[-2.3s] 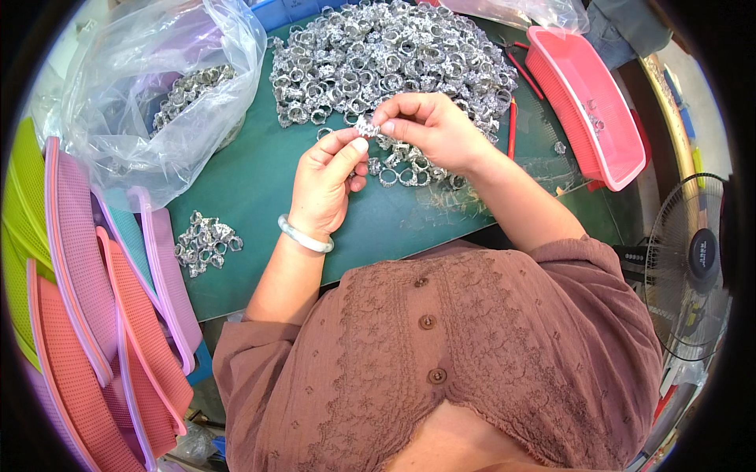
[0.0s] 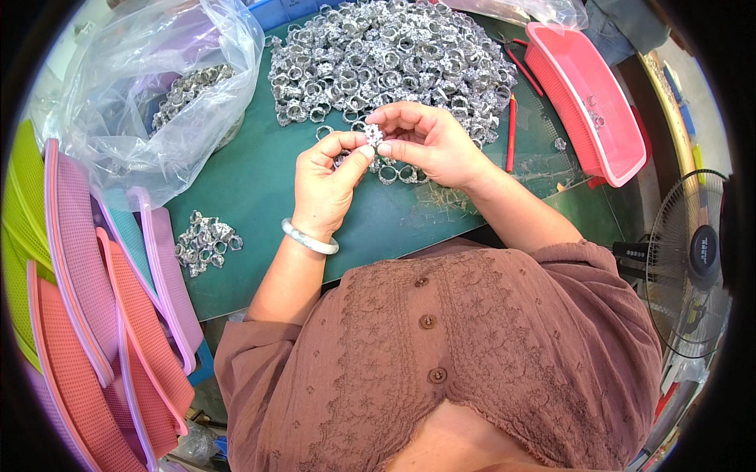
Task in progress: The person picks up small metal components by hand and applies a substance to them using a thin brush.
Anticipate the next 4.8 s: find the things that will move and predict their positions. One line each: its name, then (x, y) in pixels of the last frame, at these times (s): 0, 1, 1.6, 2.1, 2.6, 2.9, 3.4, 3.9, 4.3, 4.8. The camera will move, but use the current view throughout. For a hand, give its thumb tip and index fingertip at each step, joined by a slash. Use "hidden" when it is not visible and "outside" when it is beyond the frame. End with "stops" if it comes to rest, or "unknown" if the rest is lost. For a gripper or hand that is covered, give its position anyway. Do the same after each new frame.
silver ornate ring: (373, 136) (377, 139) (334, 123) hidden hidden hidden hidden hidden hidden hidden
silver ornate ring: hidden hidden hidden hidden (385, 121) (375, 128) (376, 136) stops
left hand: (369, 149)/(368, 141) (375, 150)/(372, 137) (322, 124)/(337, 108) (169, 72)/(155, 53) (377, 147)/(376, 136) (371, 140)/(369, 131) (369, 148)/(371, 141) stops
right hand: (381, 145)/(370, 126) (389, 150)/(370, 105) (408, 123)/(394, 101) (410, 135)/(403, 130) (397, 120)/(391, 124) (386, 130)/(383, 135) (382, 154)/(373, 128) stops

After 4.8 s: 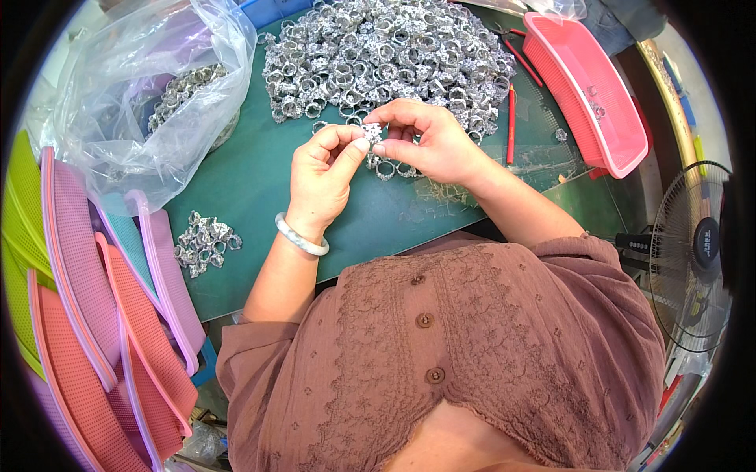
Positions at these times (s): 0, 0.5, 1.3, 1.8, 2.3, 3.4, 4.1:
silver ornate ring: (372, 132) (372, 133) (373, 134) (371, 134) (372, 134) (351, 132) hidden
left hand: (363, 141)/(367, 138) (365, 143)/(368, 138) (364, 144)/(367, 139) (364, 144)/(367, 140) (364, 145)/(365, 140) (357, 145)/(351, 119) (324, 129)/(327, 120)
right hand: (380, 150)/(370, 124) (380, 148)/(369, 125) (380, 150)/(370, 126) (379, 151)/(369, 126) (380, 150)/(369, 125) (388, 139)/(372, 120) (363, 131)/(357, 130)

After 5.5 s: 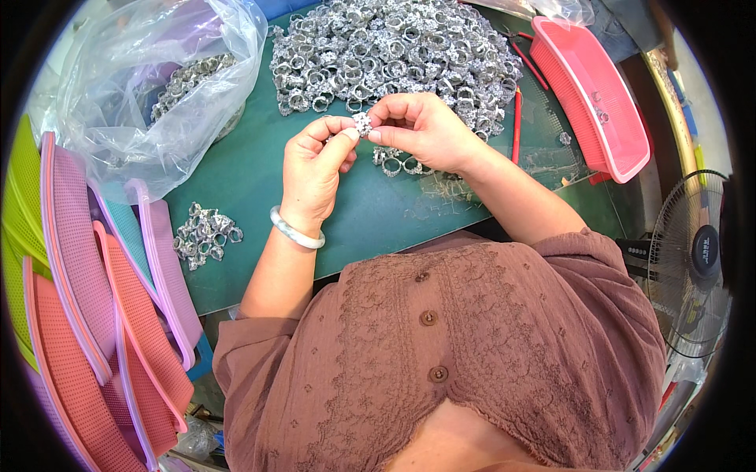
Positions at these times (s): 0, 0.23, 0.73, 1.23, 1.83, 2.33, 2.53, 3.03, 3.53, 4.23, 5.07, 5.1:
silver ornate ring: (361, 124) (363, 122) (366, 124) (367, 126) (368, 127) (368, 127) (369, 127) (368, 127) (365, 125) (321, 119) hidden hidden
right hand: (372, 137)/(369, 133) (373, 140)/(371, 134) (371, 140)/(362, 116) (374, 140)/(363, 118) (372, 143)/(364, 122) (374, 142)/(368, 123) (374, 142)/(368, 122) (377, 142)/(368, 114) (386, 141)/(367, 108) (398, 127)/(385, 120) (374, 122)/(366, 112) (375, 122)/(367, 112)

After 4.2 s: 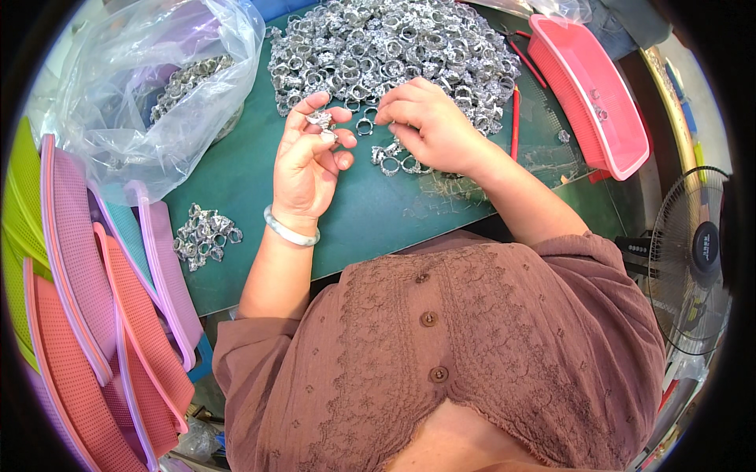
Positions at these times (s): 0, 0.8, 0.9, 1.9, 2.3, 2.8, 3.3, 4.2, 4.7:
left hand: (326, 129)/(329, 104) (362, 133)/(361, 119) (365, 135)/(361, 117) (372, 142)/(365, 115) unknown
right hand: (397, 127)/(384, 119) (372, 121)/(364, 111) (373, 122)/(365, 111) (378, 133)/(367, 116) (380, 132)/(369, 113) (379, 131)/(373, 112) (379, 131)/(374, 111) (378, 133)/(371, 120) (378, 135)/(371, 121)

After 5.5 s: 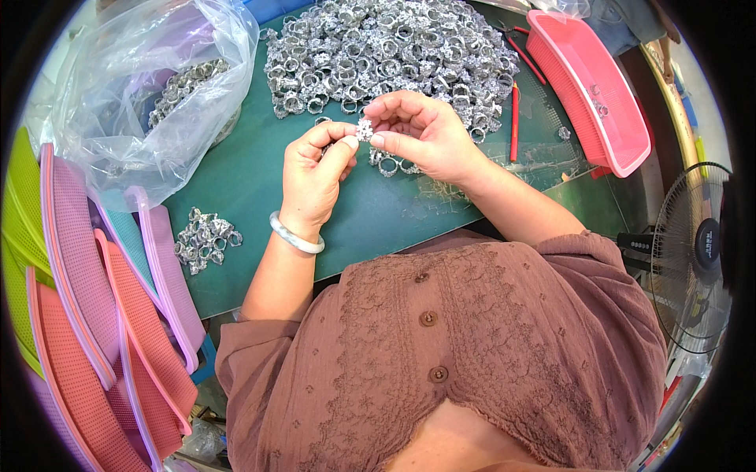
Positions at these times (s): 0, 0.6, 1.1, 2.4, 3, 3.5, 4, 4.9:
silver ornate ring: hidden hidden hidden (351, 121) (364, 131) stops
left hand: (351, 140)/(358, 134) (354, 132)/(366, 139) (363, 142)/(360, 117) (329, 121)/(336, 115) (373, 147)/(367, 123) stops
right hand: (377, 139)/(367, 116) (376, 143)/(365, 116) (391, 130)/(377, 98) (363, 114)/(365, 110) (375, 127)/(369, 119) (382, 145)/(364, 121) (382, 140)/(366, 122) (382, 137)/(367, 119)

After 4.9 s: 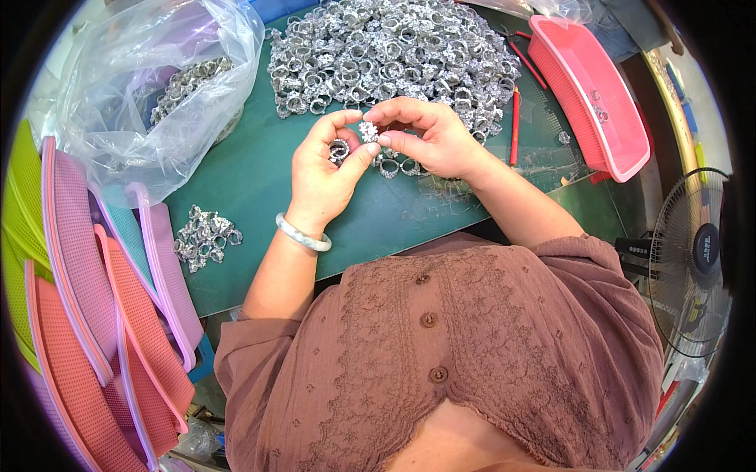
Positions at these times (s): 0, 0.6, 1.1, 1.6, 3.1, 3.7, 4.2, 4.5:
left hand: (373, 148)/(366, 126) (363, 144)/(365, 137) (363, 142)/(366, 136) (366, 143)/(368, 135) (365, 145)/(367, 131) (364, 143)/(368, 136) (361, 138)/(366, 130) (356, 134)/(364, 125)
right hand: (384, 139)/(369, 121) (380, 138)/(369, 120) (381, 139)/(369, 120) (380, 137)/(367, 115) (382, 124)/(369, 117) (382, 122)/(367, 126) (381, 126)/(368, 126) (377, 131)/(369, 131)

